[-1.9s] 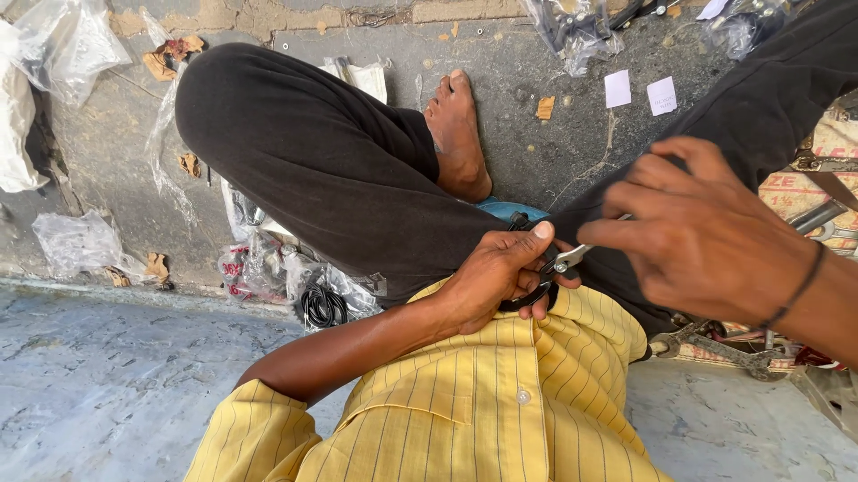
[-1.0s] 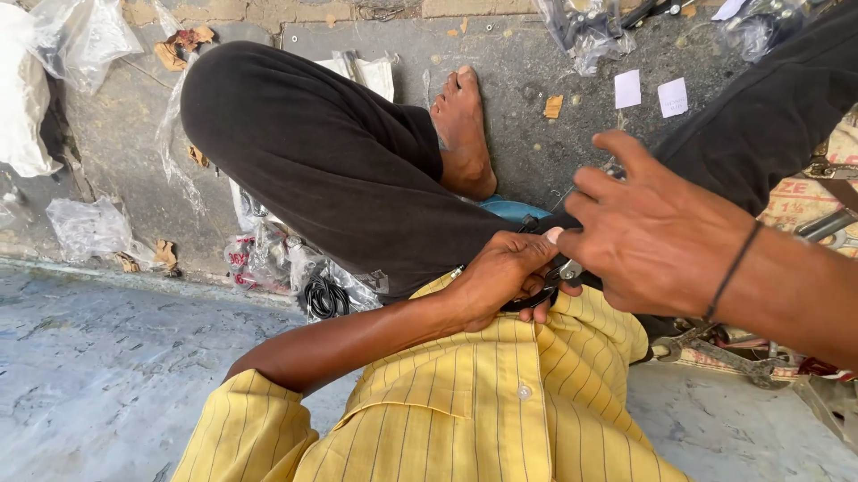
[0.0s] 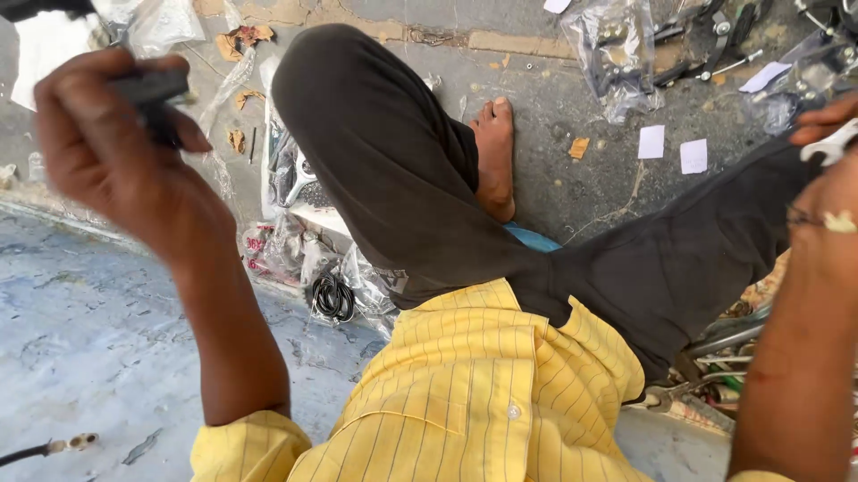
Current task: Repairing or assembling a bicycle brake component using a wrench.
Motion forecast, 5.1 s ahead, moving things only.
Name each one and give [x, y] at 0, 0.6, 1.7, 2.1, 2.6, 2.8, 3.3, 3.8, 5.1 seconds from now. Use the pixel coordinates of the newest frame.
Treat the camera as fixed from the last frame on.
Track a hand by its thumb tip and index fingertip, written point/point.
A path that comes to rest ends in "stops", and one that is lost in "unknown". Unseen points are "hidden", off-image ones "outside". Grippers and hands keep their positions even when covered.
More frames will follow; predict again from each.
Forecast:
small steel open-ended wrench: [834, 142] [702, 28] [646, 201] [612, 232] [619, 245] [595, 253] [608, 239] [617, 246] [824, 112]
black bicycle brake caliper: [708, 40] outside [449, 262] [422, 324] [474, 343] [502, 341] [487, 317] [440, 356] [503, 347]
left hand: [152, 93]/[196, 87] [347, 244]/[350, 239] [522, 167]/[565, 160] [484, 197]/[545, 184] [520, 239]/[566, 237] [532, 253]/[567, 247] [524, 212]/[560, 228] [534, 218]/[566, 234] [544, 293]/[560, 233]
right hand: [833, 114]/[821, 113] [687, 37]/[703, 35] [642, 207]/[634, 198] [611, 234]/[597, 217] [611, 257]/[601, 241] [613, 273]/[603, 252] [591, 238]/[614, 223] [593, 247]/[607, 236] [774, 119]/[751, 127]

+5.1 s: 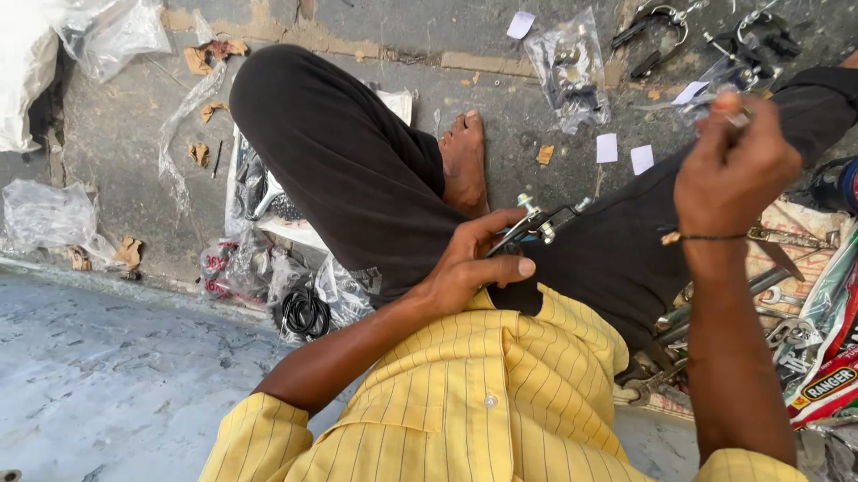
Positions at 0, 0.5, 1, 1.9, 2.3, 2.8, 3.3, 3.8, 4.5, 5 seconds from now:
small steel open-ended wrench: [735, 118] [615, 233] [613, 237] [610, 245] [659, 331] [597, 243] [616, 220] [652, 236] [659, 225] [658, 226]
black bicycle brake caliper: [534, 225] [543, 294] [552, 284] [553, 284] [539, 224] [538, 221] [546, 242] [569, 241] [573, 245] [575, 245]
left hand: [527, 273]/[535, 226] [516, 308]/[540, 247] [501, 303]/[537, 252] [515, 297]/[539, 252] [540, 274]/[540, 208] [538, 274]/[538, 207] [552, 292]/[550, 224] [556, 289]/[566, 227] [565, 298]/[575, 235] [566, 297]/[573, 233]
right hand: [700, 123]/[684, 133] [608, 250]/[611, 234] [669, 322]/[672, 287] [636, 297]/[636, 278] [628, 264]/[627, 238] [594, 238]/[590, 204] [619, 212]/[626, 198] [644, 231]/[642, 220] [634, 235]/[645, 219] [642, 236]/[649, 229]

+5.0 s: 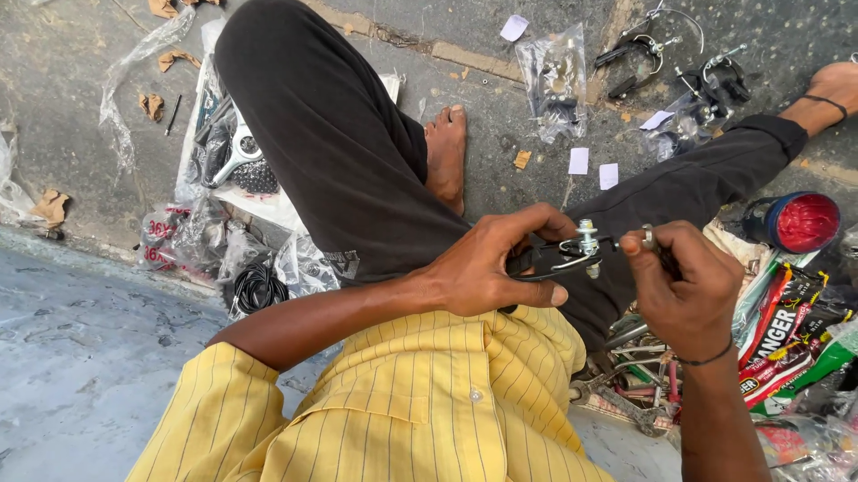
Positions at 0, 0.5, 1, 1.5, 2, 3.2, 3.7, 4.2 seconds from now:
small steel open-ended wrench: [649, 240] [688, 231] [693, 236] [677, 233] [676, 233] [651, 239] [643, 228] [632, 214]
black bicycle brake caliper: [574, 249] [571, 252] [570, 253] [574, 254] [574, 248] [571, 250] [569, 229] [557, 232]
left hand: [560, 299]/[572, 237] [557, 302]/[570, 244] [557, 303]/[571, 242] [560, 303]/[575, 244] [562, 296]/[575, 237] [563, 295]/[574, 235] [562, 274]/[568, 221] [564, 266]/[564, 230]
right hand: [632, 247]/[640, 241] [638, 232]/[644, 245] [638, 231]/[643, 245] [633, 233]/[634, 248] [629, 231]/[634, 237] [618, 230]/[635, 247] [661, 211]/[658, 233] [611, 233]/[599, 211]

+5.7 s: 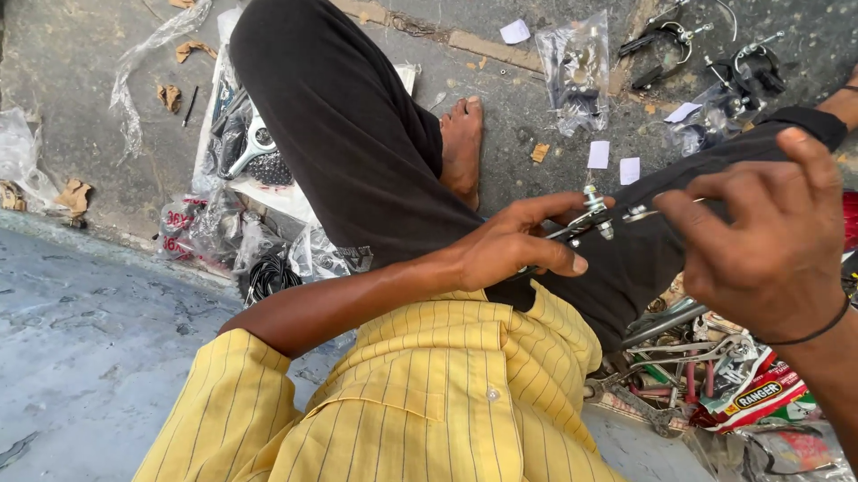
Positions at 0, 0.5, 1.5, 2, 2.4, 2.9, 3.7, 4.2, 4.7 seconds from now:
small steel open-ended wrench: [670, 206] [656, 232] [630, 279] [614, 257] [631, 247] [613, 231] [695, 219] [751, 209] [624, 189]
black bicycle brake caliper: [585, 221] [597, 228] [591, 213] [585, 213] [578, 200] [585, 220] [601, 207] [549, 120] [523, 75]
left hand: [579, 270]/[611, 209] [581, 275]/[616, 210] [580, 257]/[590, 198] [596, 256]/[595, 195] [581, 232]/[582, 186] [588, 250]/[602, 201] [567, 305]/[614, 205] [645, 130]/[719, 110] [566, 10]/outside
right hand: [675, 218]/[654, 204] [669, 226]/[658, 217] [606, 240]/[645, 213] [616, 222]/[616, 219] [609, 233]/[613, 252] [604, 236]/[613, 225] [673, 215]/[636, 218] [747, 175]/[717, 196] [627, 163]/[617, 164]

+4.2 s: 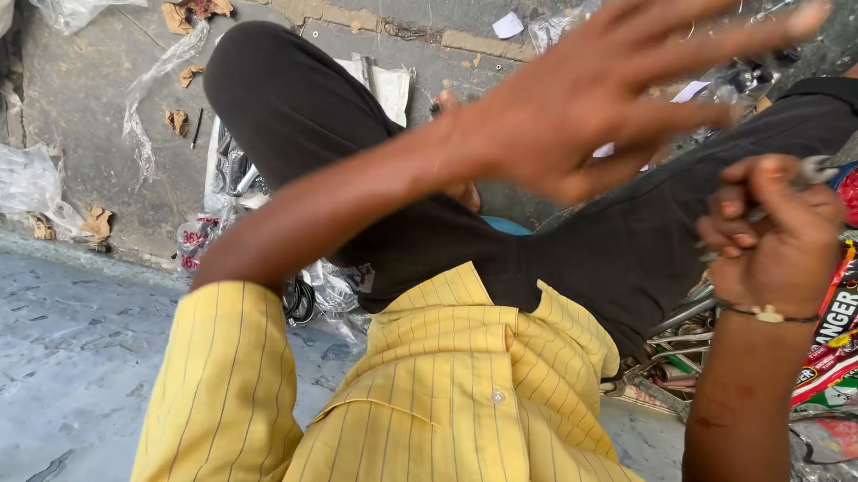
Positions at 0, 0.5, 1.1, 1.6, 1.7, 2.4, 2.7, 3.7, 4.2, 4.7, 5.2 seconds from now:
small steel open-ended wrench: [771, 204] [639, 177] [592, 164] [603, 174] [600, 190] [587, 269] [586, 297] [567, 258] [556, 236] [558, 243] [565, 251]
black bicycle brake caliper: [552, 112] [527, 62] [527, 49] [566, 143] [569, 158] [555, 244] [516, 292] [514, 252] stops
left hand: [647, 127]/[727, 102] outside [524, 27]/[510, 38] [583, 188]/[583, 130] [590, 202]/[591, 136] [580, 292]/[602, 222] [538, 339]/[569, 301] [546, 297]/[561, 250] [520, 225]/[548, 234] [522, 248]/[539, 229] [524, 207]/[529, 245]
right hand: [766, 167]/[733, 190] [642, 149]/[631, 150] [588, 151]/[577, 156] [611, 183]/[593, 186] [611, 199]/[595, 198] [596, 294]/[581, 289] [593, 312]/[586, 303] [599, 261]/[582, 236] [541, 249]/[551, 235] [535, 244]/[540, 234] [540, 244]/[548, 227]

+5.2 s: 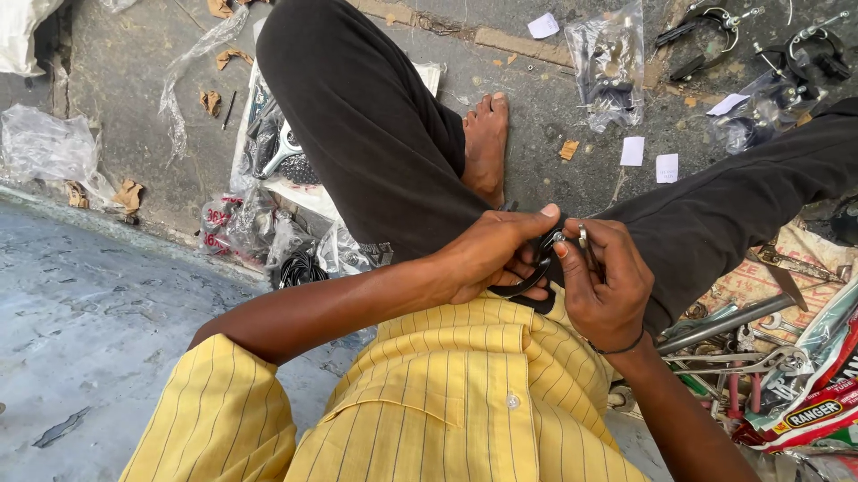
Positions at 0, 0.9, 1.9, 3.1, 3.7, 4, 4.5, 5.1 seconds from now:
small steel open-ended wrench: [587, 249] [618, 236] [595, 253] [600, 264] [573, 263] [600, 251] [596, 258] [590, 261]
black bicycle brake caliper: [539, 254] [556, 257] [548, 261] [550, 270] [545, 258] [547, 259] [546, 265] [547, 268]
left hand: [548, 204]/[551, 243] [557, 194]/[568, 239] [553, 203]/[571, 247] [562, 220]/[583, 262] [558, 204]/[578, 244] [564, 212]/[582, 253] stops
right hand: [562, 241]/[572, 224] [579, 240]/[591, 223] [567, 249]/[579, 238] [618, 265]/[615, 250] [565, 271]/[564, 277] [600, 258]/[619, 255] [591, 265]/[615, 258] [603, 254]/[620, 251]

